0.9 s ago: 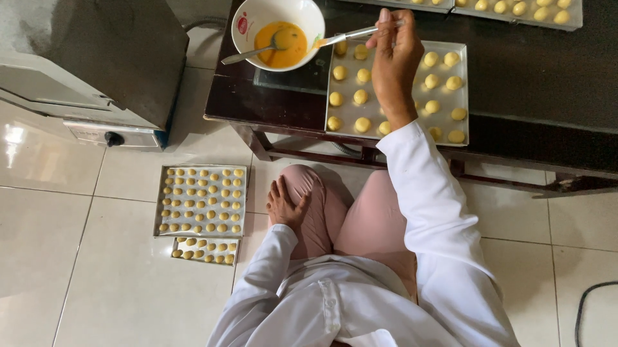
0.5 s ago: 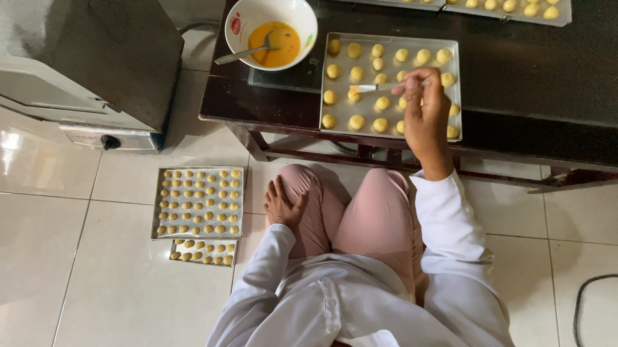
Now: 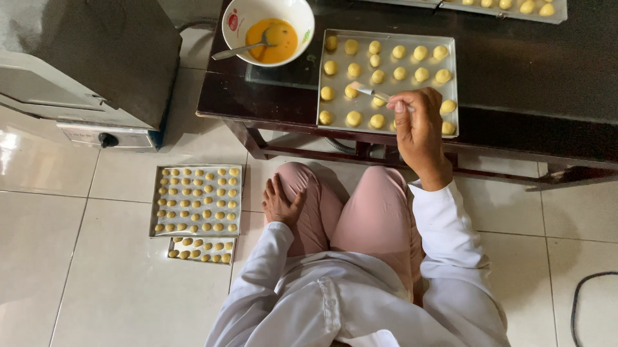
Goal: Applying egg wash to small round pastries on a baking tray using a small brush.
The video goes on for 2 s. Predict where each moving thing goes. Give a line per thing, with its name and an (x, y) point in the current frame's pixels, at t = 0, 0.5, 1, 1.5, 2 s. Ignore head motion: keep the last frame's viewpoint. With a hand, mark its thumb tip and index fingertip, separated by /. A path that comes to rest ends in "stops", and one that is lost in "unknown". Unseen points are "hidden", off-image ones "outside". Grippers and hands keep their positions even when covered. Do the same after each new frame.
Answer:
small pastry brush: (382, 96) (381, 101) (373, 102) (385, 101) (396, 121)
right hand: (398, 102)/(390, 101) (396, 103)/(389, 105) (387, 105)/(380, 106) (401, 106)/(393, 107) (419, 130)/(413, 129)

